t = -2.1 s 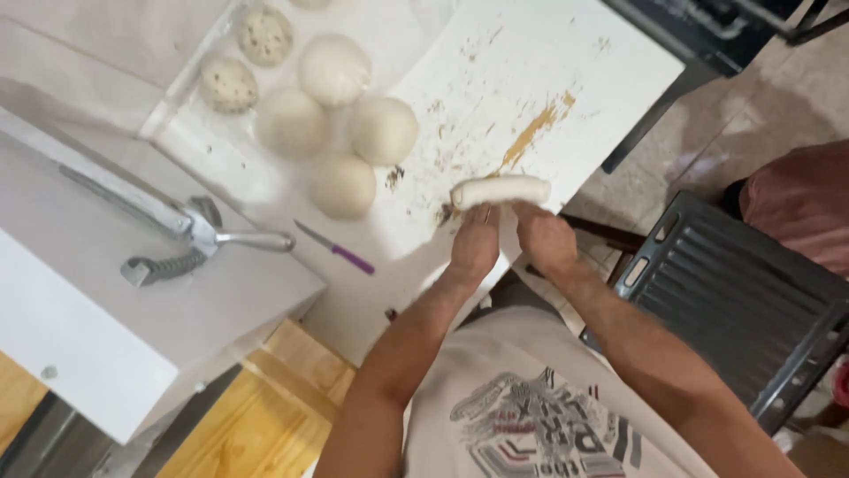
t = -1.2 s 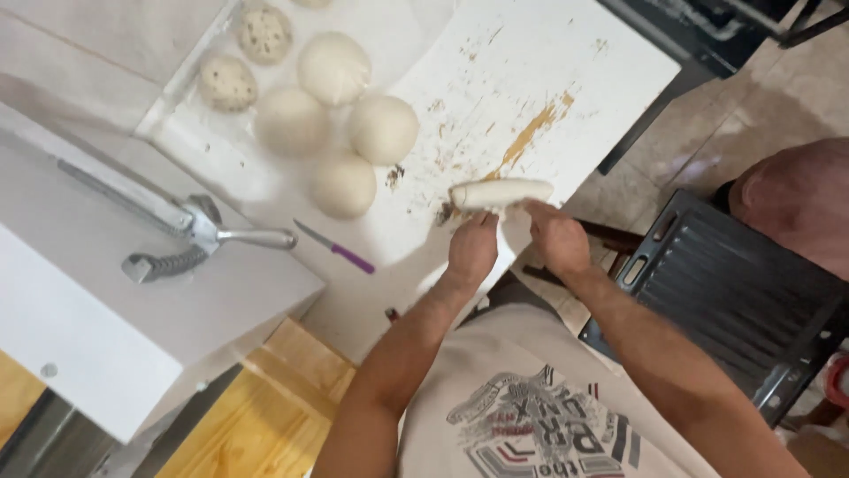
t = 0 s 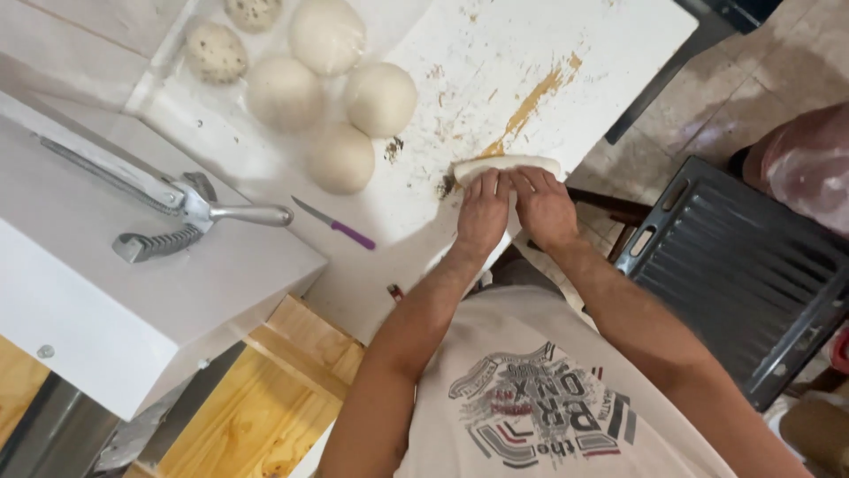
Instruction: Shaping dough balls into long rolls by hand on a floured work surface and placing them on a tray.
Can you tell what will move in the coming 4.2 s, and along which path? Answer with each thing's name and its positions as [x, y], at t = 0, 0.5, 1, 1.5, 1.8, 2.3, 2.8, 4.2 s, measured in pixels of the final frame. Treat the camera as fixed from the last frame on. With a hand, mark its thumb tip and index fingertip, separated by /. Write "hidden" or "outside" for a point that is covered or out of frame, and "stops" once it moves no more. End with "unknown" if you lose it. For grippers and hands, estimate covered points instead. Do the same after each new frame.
long dough roll: [507, 167] [507, 180] [506, 178] [506, 178] [506, 178] [513, 181] [506, 197] [511, 150]
left hand: [500, 192]/[504, 172] [499, 217]/[502, 202] [507, 235]/[511, 220] [474, 244]/[480, 233] [484, 241]/[489, 231] [508, 197]/[514, 171] [502, 211]/[506, 175] [515, 158]/[517, 124]
right hand: [521, 194]/[512, 173] [516, 221]/[507, 200] outside outside outside [633, 175]/[644, 147] [522, 214]/[519, 179] [517, 163]/[513, 127]

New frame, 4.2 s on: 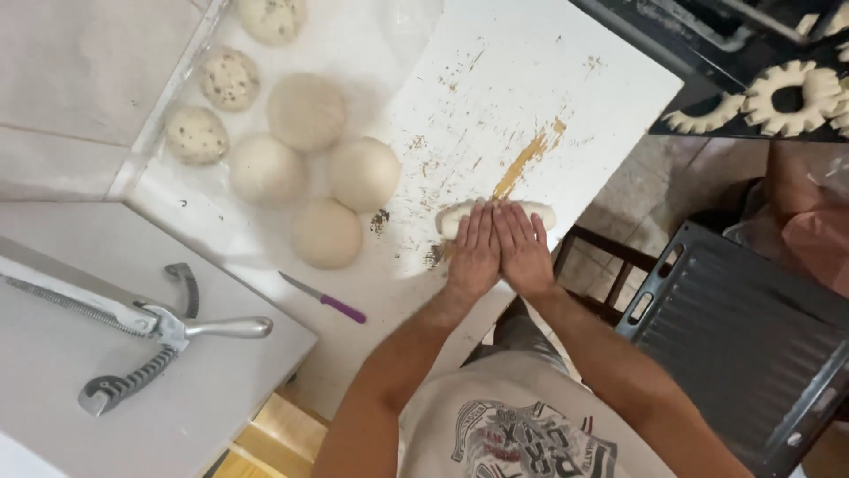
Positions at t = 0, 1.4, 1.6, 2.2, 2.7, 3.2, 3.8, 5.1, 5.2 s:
long dough roll: [496, 219] [495, 172] [491, 164] [501, 228] [495, 207] [498, 196] [503, 173] [501, 217] [499, 214]
left hand: [498, 242]/[498, 210] [501, 193]/[478, 124] [495, 188]/[471, 115] [506, 273]/[493, 215] [504, 239]/[474, 176] [500, 237]/[470, 172] [489, 172]/[445, 126] [459, 240]/[470, 206] [485, 251]/[477, 202]
right hand: [501, 243]/[494, 210] [491, 162]/[519, 124] [499, 144]/[517, 97] [495, 245]/[504, 209] [485, 223]/[503, 178] [504, 204]/[526, 149] [533, 135]/[562, 95] [538, 225]/[525, 200] [529, 226]/[520, 194]

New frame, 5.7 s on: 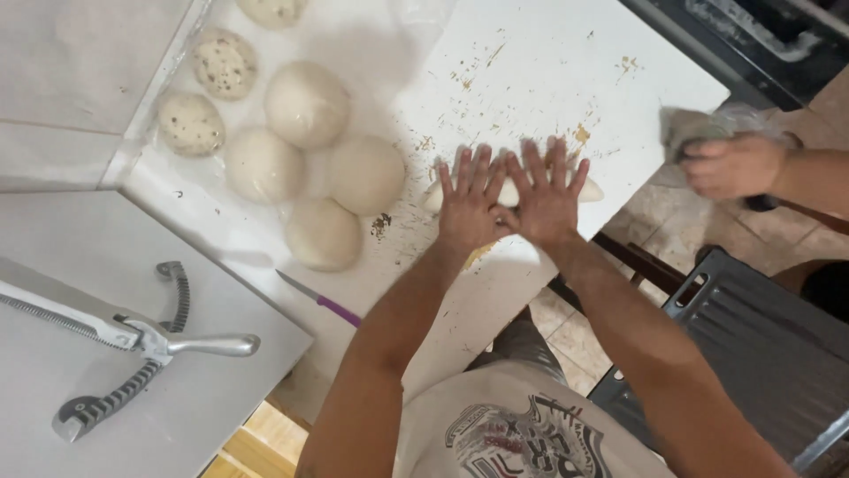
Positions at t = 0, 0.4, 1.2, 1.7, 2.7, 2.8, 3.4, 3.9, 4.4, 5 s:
long dough roll: [512, 194] [511, 192] [511, 192] [522, 173] [519, 172] [517, 161] [522, 134] [532, 138] [528, 222] [527, 233]
left hand: [513, 216]/[506, 158] [520, 220]/[483, 153] [502, 224]/[458, 167] [498, 179]/[445, 131] [524, 190]/[492, 137] [522, 169]/[483, 119] [528, 150]/[500, 90] [509, 138]/[476, 103] [479, 294]/[464, 261] [514, 243]/[494, 201]
right hand: [487, 208]/[508, 156] [502, 201]/[526, 147] [541, 195]/[568, 141] [563, 146]/[605, 100] [509, 180]/[532, 128] [518, 146]/[542, 105] [533, 117]/[547, 89] [565, 125]/[594, 87] [576, 272]/[594, 240] [540, 245]/[548, 208]

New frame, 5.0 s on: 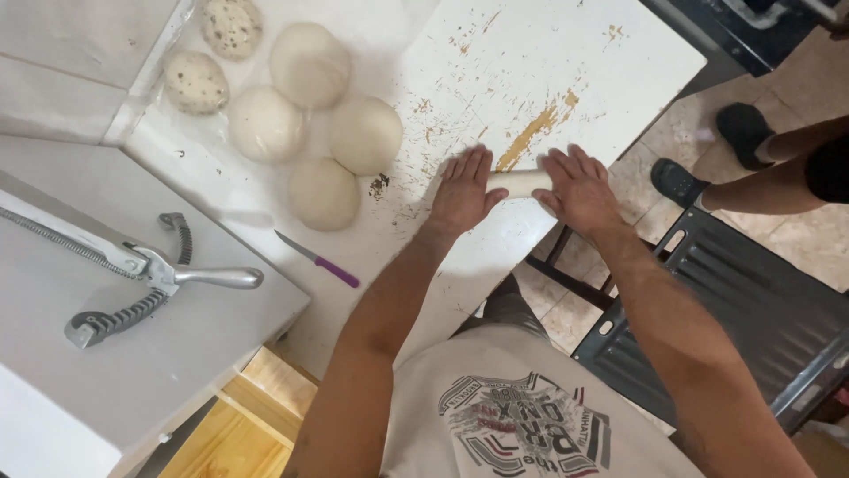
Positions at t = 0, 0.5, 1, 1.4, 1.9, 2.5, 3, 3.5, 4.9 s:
long dough roll: [521, 183] [523, 204] [501, 225] [457, 220] [451, 219] [474, 217] [473, 215] [466, 198] [461, 186]
left hand: [508, 191]/[490, 153] [495, 234]/[493, 191] [488, 265]/[464, 230] [441, 262]/[423, 228] [437, 266]/[412, 230] [443, 259]/[425, 218] [418, 254]/[401, 225] [473, 229]/[438, 186] [464, 205]/[405, 172]
right hand: [533, 193]/[542, 160] [547, 222]/[554, 194] [531, 229]/[526, 200] [501, 212]/[483, 190] [490, 215]/[479, 185] [526, 214]/[522, 182] [541, 193]/[542, 170] [446, 225]/[451, 180] [467, 172]/[484, 135]

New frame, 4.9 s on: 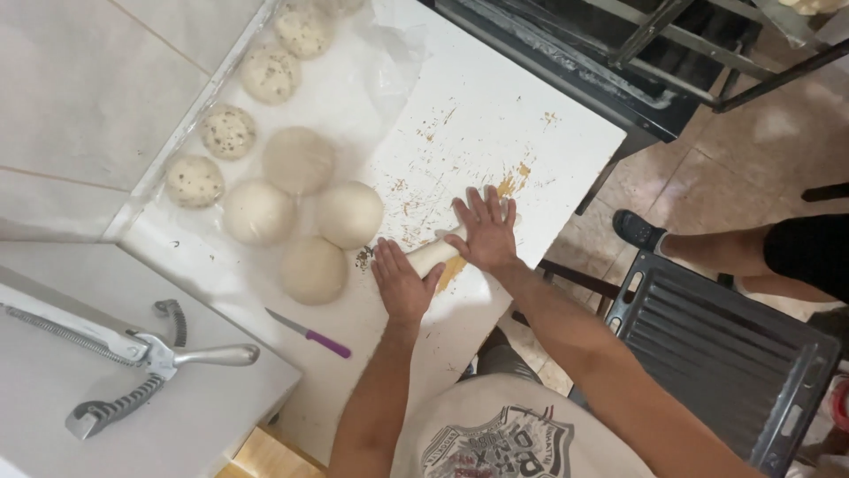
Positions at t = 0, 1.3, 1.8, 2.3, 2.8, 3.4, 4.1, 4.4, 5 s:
long dough roll: [440, 250] [453, 254] [457, 254] [468, 272] [479, 294] [467, 256] [456, 252] [460, 244] [481, 247]
left hand: [445, 266]/[390, 241] [468, 292]/[432, 263] [453, 307]/[428, 279] [465, 289]/[438, 263] [451, 329]/[446, 301] [477, 281]/[447, 254] [467, 290]/[422, 263] [459, 271]/[411, 250] [459, 306]/[423, 279]
right hand: [445, 237]/[456, 204] [451, 292]/[449, 250] [477, 276]/[480, 236] [477, 276]/[476, 237] [513, 296]/[498, 275] [453, 280]/[446, 249] [467, 245]/[465, 206] [475, 228]/[478, 192] [547, 230]/[569, 199]

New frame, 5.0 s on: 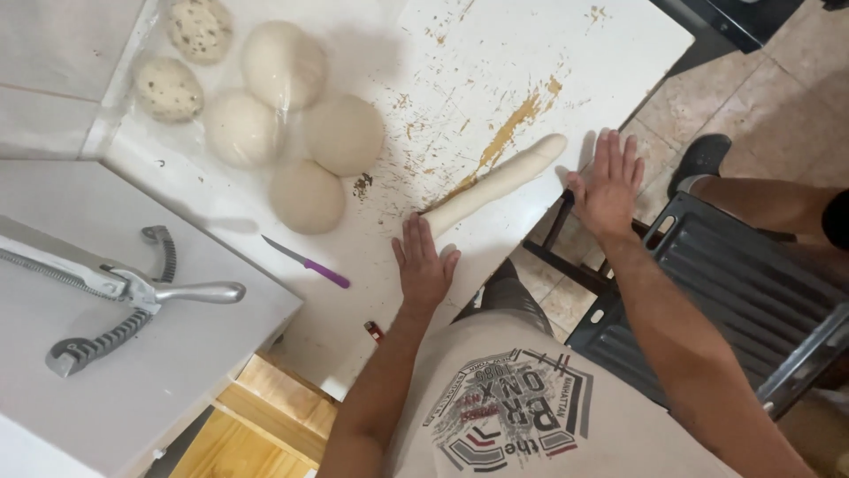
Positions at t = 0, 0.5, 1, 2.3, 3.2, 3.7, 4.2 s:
long dough roll: [491, 187] [499, 180] [495, 183] [490, 183] [490, 184] [486, 187] [473, 191]
left hand: [460, 251]/[423, 220] [459, 242]/[424, 211] [460, 240]/[424, 210] [456, 239]/[424, 209] [454, 238]/[424, 207] [448, 238]/[411, 209] [444, 236]/[423, 202]
right hand: [570, 172]/[603, 134] [562, 151]/[567, 140] [570, 144]/[569, 141] [572, 140]/[567, 142] [559, 170]/[593, 133] [638, 154]/[643, 140] [476, 207]/[473, 170]

